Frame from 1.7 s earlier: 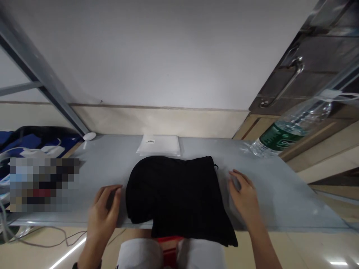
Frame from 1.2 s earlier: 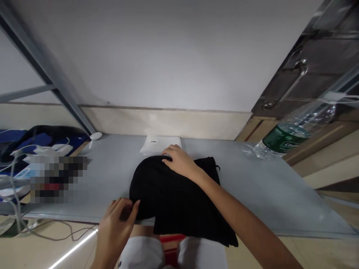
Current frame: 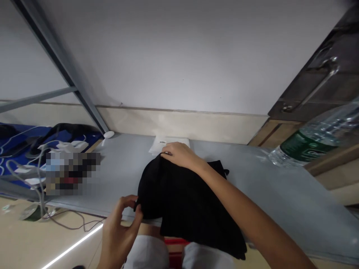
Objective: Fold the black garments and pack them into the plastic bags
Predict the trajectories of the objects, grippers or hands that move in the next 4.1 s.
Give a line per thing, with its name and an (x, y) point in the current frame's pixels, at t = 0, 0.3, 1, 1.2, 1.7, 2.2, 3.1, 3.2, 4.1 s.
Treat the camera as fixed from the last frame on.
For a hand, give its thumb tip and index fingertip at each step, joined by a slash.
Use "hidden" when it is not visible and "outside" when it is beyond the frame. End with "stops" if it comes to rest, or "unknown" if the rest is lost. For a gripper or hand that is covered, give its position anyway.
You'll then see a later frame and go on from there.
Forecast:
black balaclava: (187, 202) (187, 202) (196, 202) (200, 203) (201, 204) (197, 208) (198, 201) stops
left hand: (138, 206)/(136, 200) (140, 206)/(138, 200) (160, 212)/(165, 209) (175, 216)/(189, 215) (184, 226)/(202, 223) (177, 233)/(181, 202) (163, 224)/(179, 216) (163, 223)/(179, 213) (160, 215)/(176, 215)
right hand: (161, 154)/(164, 161) (168, 153)/(163, 155) (175, 156)/(171, 152) (183, 159)/(176, 156) (191, 161)/(183, 160) (181, 180)/(174, 165) (221, 253)/(210, 224) (226, 251)/(213, 224) (247, 234)/(231, 227)

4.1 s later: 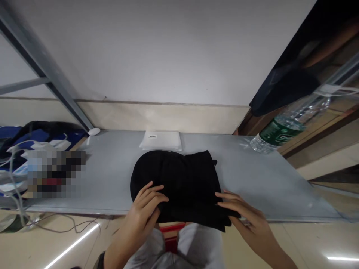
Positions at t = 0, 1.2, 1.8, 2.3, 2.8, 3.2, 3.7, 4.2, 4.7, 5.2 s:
black balaclava: (190, 189) (187, 172) (188, 171) (189, 171) (194, 173) (184, 174) (176, 180) (174, 180) (177, 177) (178, 171)
left hand: (154, 205)/(169, 202) (178, 168)/(181, 153) (167, 174)/(178, 167) (165, 165)/(164, 153) (194, 192)/(195, 173) (193, 200)/(187, 180) (192, 199)/(185, 195) (164, 186)/(164, 194) (171, 171)/(161, 167) (172, 174)/(165, 151)
right hand: (231, 210)/(218, 206) (207, 168)/(203, 155) (212, 176)/(201, 166) (206, 161)/(206, 159) (206, 167)/(206, 162) (183, 159)/(185, 157) (167, 167)/(169, 163) (173, 176)/(168, 171) (182, 180)/(188, 182) (188, 173)/(190, 172)

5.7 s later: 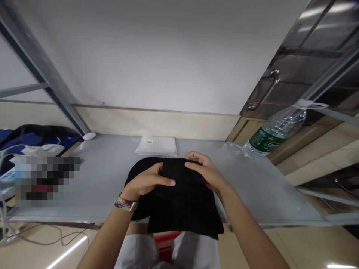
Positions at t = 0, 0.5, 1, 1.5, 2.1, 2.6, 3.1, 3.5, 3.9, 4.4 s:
black balaclava: (179, 176) (180, 160) (185, 160) (189, 143) (179, 154) (180, 155) (183, 154) (182, 153) (179, 150) (175, 147)
frosted plastic zip bag: (156, 146) (156, 146) (156, 146) (160, 145) (163, 145) (161, 147) (160, 145) (161, 146) (163, 145) (167, 144)
left hand: (177, 185)/(179, 174) (182, 166)/(177, 157) (180, 167)/(177, 165) (160, 151)/(162, 153) (165, 145)/(170, 144) (166, 146)/(166, 148) (172, 152)/(172, 155) (173, 156)/(174, 153) (173, 157)/(173, 157) (175, 157)/(176, 161)
right hand: (184, 164)/(185, 160) (191, 167)/(186, 165) (184, 163)/(187, 159) (186, 145)/(186, 143) (179, 157)/(179, 151) (181, 156)/(182, 151) (178, 151)/(180, 150) (178, 152)/(179, 150) (175, 152)/(177, 150) (176, 148)/(178, 151)

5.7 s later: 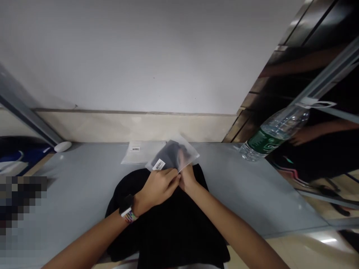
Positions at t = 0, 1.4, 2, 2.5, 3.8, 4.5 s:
black balaclava: (170, 155) (168, 159) (170, 162) (171, 164) (171, 170) (189, 157)
frosted plastic zip bag: (171, 156) (170, 156) (170, 161) (171, 162) (171, 168) (189, 155)
left hand: (177, 176)/(174, 183) (165, 140)/(160, 148) (165, 151)/(166, 149) (165, 150)/(164, 155) (189, 153)/(188, 155) (169, 145)/(167, 148)
right hand: (177, 149)/(175, 150) (189, 152)/(184, 147) (189, 147)/(187, 149) (189, 146)/(187, 149) (186, 156)/(180, 159) (214, 138)/(210, 142)

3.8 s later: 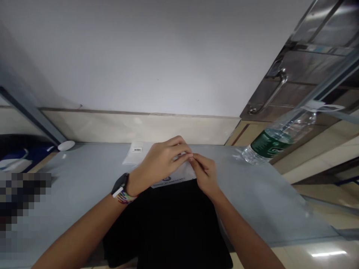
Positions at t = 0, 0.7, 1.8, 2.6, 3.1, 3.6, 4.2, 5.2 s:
black balaclava: (173, 171) (191, 158) (188, 155) (202, 153) (205, 152) stops
black balaclava: (168, 219) (168, 219) (168, 219) (168, 219) (168, 219) (168, 219) (168, 223) (176, 233)
frosted plastic zip bag: (173, 170) (192, 157) (189, 154) (205, 154) stops
left hand: (191, 154)/(190, 157) (171, 146)/(169, 149) (174, 154)/(178, 155) (164, 168)/(164, 168) (154, 171)/(157, 170) (132, 189)/(123, 190) (119, 227)/(115, 239) (131, 248)/(140, 235)
right hand: (189, 157)/(182, 161) (217, 140)/(213, 144) (204, 153)/(199, 152) (204, 160)/(196, 152) (205, 162)/(201, 149) (165, 182)/(158, 182) (136, 176)/(131, 179) (156, 167)/(150, 172)

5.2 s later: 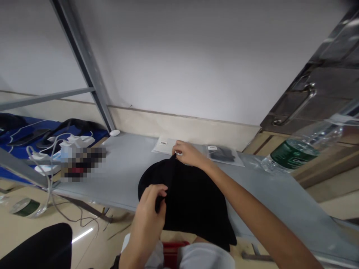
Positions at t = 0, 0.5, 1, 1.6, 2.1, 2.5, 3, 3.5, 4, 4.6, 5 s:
black balaclava: (192, 199) (195, 199) (195, 201) (195, 198) (195, 197) (194, 196) (197, 178) (197, 176) (195, 176) (198, 177) (198, 184)
left hand: (160, 198)/(167, 192) (187, 221)/(201, 224) (194, 232)/(191, 197) (165, 221)/(179, 213) (168, 206)/(174, 205) (169, 203)/(174, 202) (177, 163)/(176, 165) (177, 160)/(173, 161) (172, 178)/(184, 175) (176, 161)/(175, 157) (194, 184)/(197, 170)
right hand: (179, 155)/(174, 157) (195, 164)/(188, 167) (179, 180)/(174, 167) (205, 219)/(197, 192) (225, 224)/(215, 217) (229, 220)/(219, 216) (219, 168)/(217, 164) (217, 166)/(215, 160) (220, 187)/(208, 179) (219, 167)/(218, 163) (217, 177)/(218, 177)

